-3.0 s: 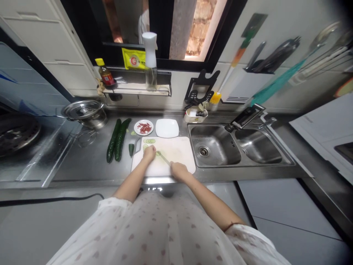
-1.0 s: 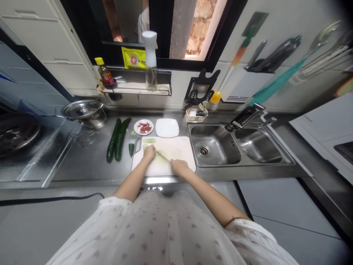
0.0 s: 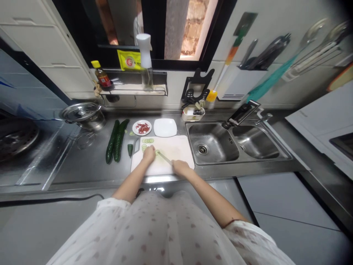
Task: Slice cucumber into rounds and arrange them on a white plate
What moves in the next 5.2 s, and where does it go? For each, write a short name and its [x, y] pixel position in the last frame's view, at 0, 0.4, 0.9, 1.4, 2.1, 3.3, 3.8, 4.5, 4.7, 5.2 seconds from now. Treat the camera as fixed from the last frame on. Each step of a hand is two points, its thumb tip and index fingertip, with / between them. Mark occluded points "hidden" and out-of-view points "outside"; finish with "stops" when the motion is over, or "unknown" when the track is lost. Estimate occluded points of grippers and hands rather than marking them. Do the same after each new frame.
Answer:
kitchen knife with dark handle: [169, 161] [170, 163] [173, 166] [179, 160] [178, 159] [176, 156] [176, 157] [171, 164] stops
round cucumber slice: [157, 152] [157, 152] [157, 152] [156, 152] [145, 152] hidden [144, 154] hidden hidden hidden
round cucumber slice: [152, 141] [152, 141] [152, 141] [152, 141] [152, 141] [153, 141] [160, 152] stops
left hand: [153, 150]/[154, 150] [154, 153]/[155, 150] [155, 152]/[155, 151] [155, 152]/[153, 153] [142, 154]/[143, 153] [151, 142]/[153, 140] [156, 152]/[158, 150] [154, 150]/[155, 149] stops
right hand: [174, 166]/[173, 165] [175, 167]/[174, 167] [177, 169]/[177, 170] [181, 161]/[180, 163] [179, 160]/[178, 159] [178, 161]/[177, 159] [178, 162]/[177, 159] [174, 167]/[175, 168] stops

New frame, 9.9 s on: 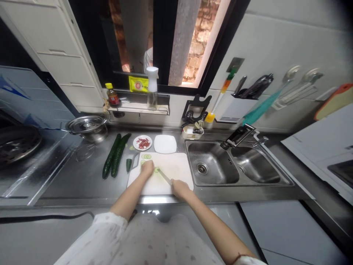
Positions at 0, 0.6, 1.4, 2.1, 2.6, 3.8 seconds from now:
kitchen knife with dark handle: [168, 180] [168, 181] [180, 177] [176, 175] stops
round cucumber slice: [157, 170] [157, 170] [158, 170] [158, 171] [146, 172] [143, 172]
left hand: [153, 167]/[153, 166] [153, 167]/[152, 166] [156, 167]/[154, 167] [155, 169]/[155, 168] [144, 172]/[144, 172] [139, 172]/[140, 172]
right hand: [174, 186]/[172, 184] [174, 186]/[172, 185] [181, 180]/[180, 179] [178, 178]/[177, 176] stops

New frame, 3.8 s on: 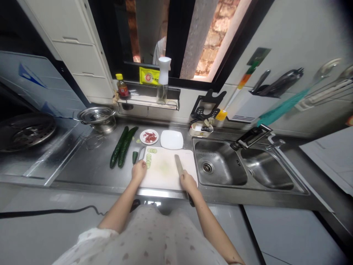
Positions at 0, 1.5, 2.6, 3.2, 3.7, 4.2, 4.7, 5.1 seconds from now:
kitchen knife with dark handle: [181, 172] [180, 171] [180, 170] [181, 175] [175, 179] stops
round cucumber slice: [154, 151] [156, 152] [163, 167] stops
left hand: [144, 165]/[145, 165] [153, 151]/[154, 150] [159, 166]/[161, 164] stops
right hand: [183, 175]/[182, 174] [182, 175]/[181, 174] [182, 175]/[181, 174] [184, 178]/[184, 179] [179, 184]/[179, 183] [177, 182]/[177, 182] [177, 183]/[177, 182] [180, 187]/[179, 185]

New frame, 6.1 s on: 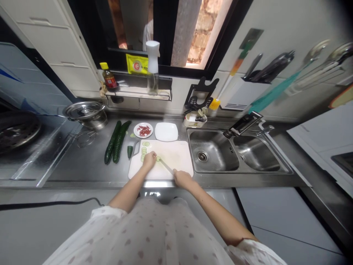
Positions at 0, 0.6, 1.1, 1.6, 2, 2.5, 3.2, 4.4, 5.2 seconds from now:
kitchen knife with dark handle: [170, 170] [169, 168] [169, 168] [169, 168] [168, 167] [169, 167] [170, 169] [172, 172] [175, 160]
right hand: [175, 176]/[174, 174] [174, 173]/[172, 172] [174, 174]/[172, 172] [174, 174]/[173, 173] [174, 173]/[171, 171] [174, 173]/[172, 172] [175, 175]/[173, 173] [177, 176]/[176, 175] [177, 163]/[177, 163]

